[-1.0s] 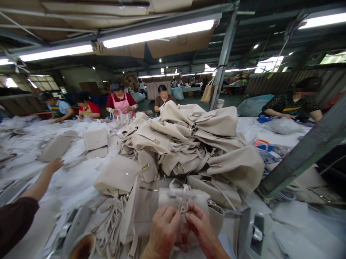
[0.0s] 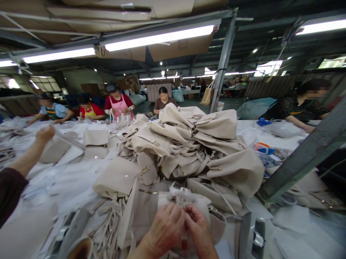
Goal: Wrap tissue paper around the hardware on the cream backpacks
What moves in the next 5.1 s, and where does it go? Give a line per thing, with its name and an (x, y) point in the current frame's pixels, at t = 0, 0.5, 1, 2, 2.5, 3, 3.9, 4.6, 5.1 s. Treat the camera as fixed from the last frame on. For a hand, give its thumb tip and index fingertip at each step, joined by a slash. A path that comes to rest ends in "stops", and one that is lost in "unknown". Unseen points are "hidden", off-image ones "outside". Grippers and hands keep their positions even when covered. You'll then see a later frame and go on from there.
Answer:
white tissue paper sheet: hidden hidden hidden outside outside outside outside outside (184, 236)
left hand: (186, 221)/(184, 218) (185, 219)/(184, 219) (178, 215)/(178, 222) (182, 200)/(181, 201) (182, 202)/(180, 204) (182, 199)/(181, 202) (180, 200)/(179, 199) (183, 202)/(182, 205) (186, 223)/(184, 209)
right hand: (181, 211)/(182, 215) (180, 214)/(179, 217) (175, 251)/(173, 254) outside outside outside outside outside (202, 244)/(198, 232)

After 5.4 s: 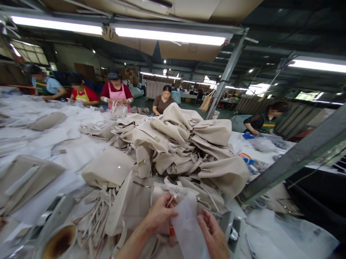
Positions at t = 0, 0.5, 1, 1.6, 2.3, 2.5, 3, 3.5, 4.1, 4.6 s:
cream backpack: (177, 206) (178, 210) (177, 210) (179, 212) (177, 213) (177, 215) (177, 215) (177, 211) (177, 205) (177, 201)
white tissue paper sheet: (188, 227) (180, 224) (182, 226) (185, 235) (179, 235) (178, 240) (178, 244) (180, 248) (173, 211) (174, 204)
left hand: (178, 214)/(176, 205) (179, 215)/(175, 216) (178, 214)/(173, 210) (174, 213)/(169, 214) (164, 213)/(160, 208) (165, 221)/(164, 225) (172, 230)/(173, 232) (176, 220)/(170, 228) outside (184, 215)/(181, 214)
right hand: (200, 217)/(201, 211) (188, 216)/(193, 205) (190, 212)/(190, 218) (182, 205)/(177, 207) (174, 209)/(170, 207) (173, 210)/(171, 211) (170, 211)/(170, 210) (176, 209)/(174, 203) (173, 199)/(176, 201) (176, 197)/(178, 197)

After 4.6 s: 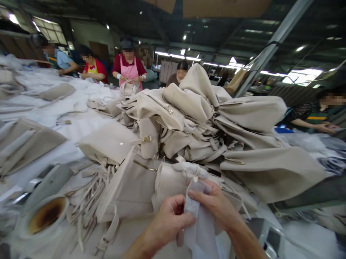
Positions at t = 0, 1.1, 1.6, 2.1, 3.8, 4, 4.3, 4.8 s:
cream backpack: (189, 196) outside outside outside (197, 254) (195, 253) (191, 257) outside
white tissue paper sheet: (198, 219) outside outside outside outside outside outside outside
left hand: (200, 220)/(194, 215) (196, 245)/(191, 241) outside/(175, 250) (177, 250)/(179, 247) (190, 237)/(190, 238) (194, 239)/(189, 235) (192, 244)/(186, 233) (184, 249)/(186, 242)

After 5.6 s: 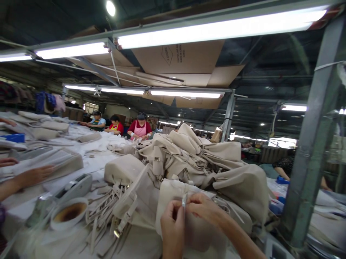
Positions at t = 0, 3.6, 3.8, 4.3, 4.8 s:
cream backpack: (190, 219) (218, 214) (221, 215) stops
right hand: (188, 207)/(191, 215) (193, 216)/(191, 216) (185, 241)/(176, 241) (177, 209)/(170, 205) (177, 207)/(174, 203)

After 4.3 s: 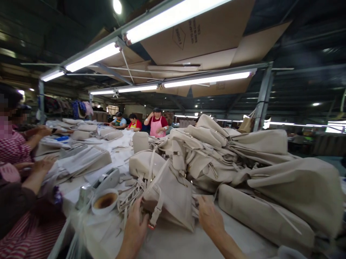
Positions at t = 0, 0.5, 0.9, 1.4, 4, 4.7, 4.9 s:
cream backpack: (172, 196) (172, 199) (180, 189) (218, 226) (219, 234) (224, 240) (224, 239)
left hand: (145, 213)/(143, 196) (150, 194)/(151, 186) (147, 173)/(151, 179) unknown
right hand: (205, 206)/(196, 201) (203, 203)/(199, 199) (211, 167)/(212, 171) (227, 184)/(218, 169) unknown

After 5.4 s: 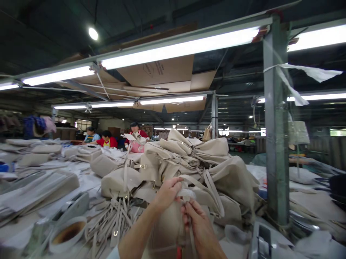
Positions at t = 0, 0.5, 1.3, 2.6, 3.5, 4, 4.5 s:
cream backpack: (181, 227) (171, 232) (182, 241) (179, 241) (178, 240) (176, 239) (178, 235)
left hand: (183, 184)/(187, 188) (199, 213)/(198, 215) (188, 213)/(188, 210) (184, 222)/(185, 218) (188, 219)/(182, 213) (186, 212)/(179, 209) (185, 224)/(189, 230)
right hand: (183, 201)/(181, 204) (184, 213)/(185, 217) (193, 218)/(188, 212) (191, 222)/(190, 216) (188, 226)/(187, 225) (182, 228)/(182, 231) (174, 249)/(177, 239)

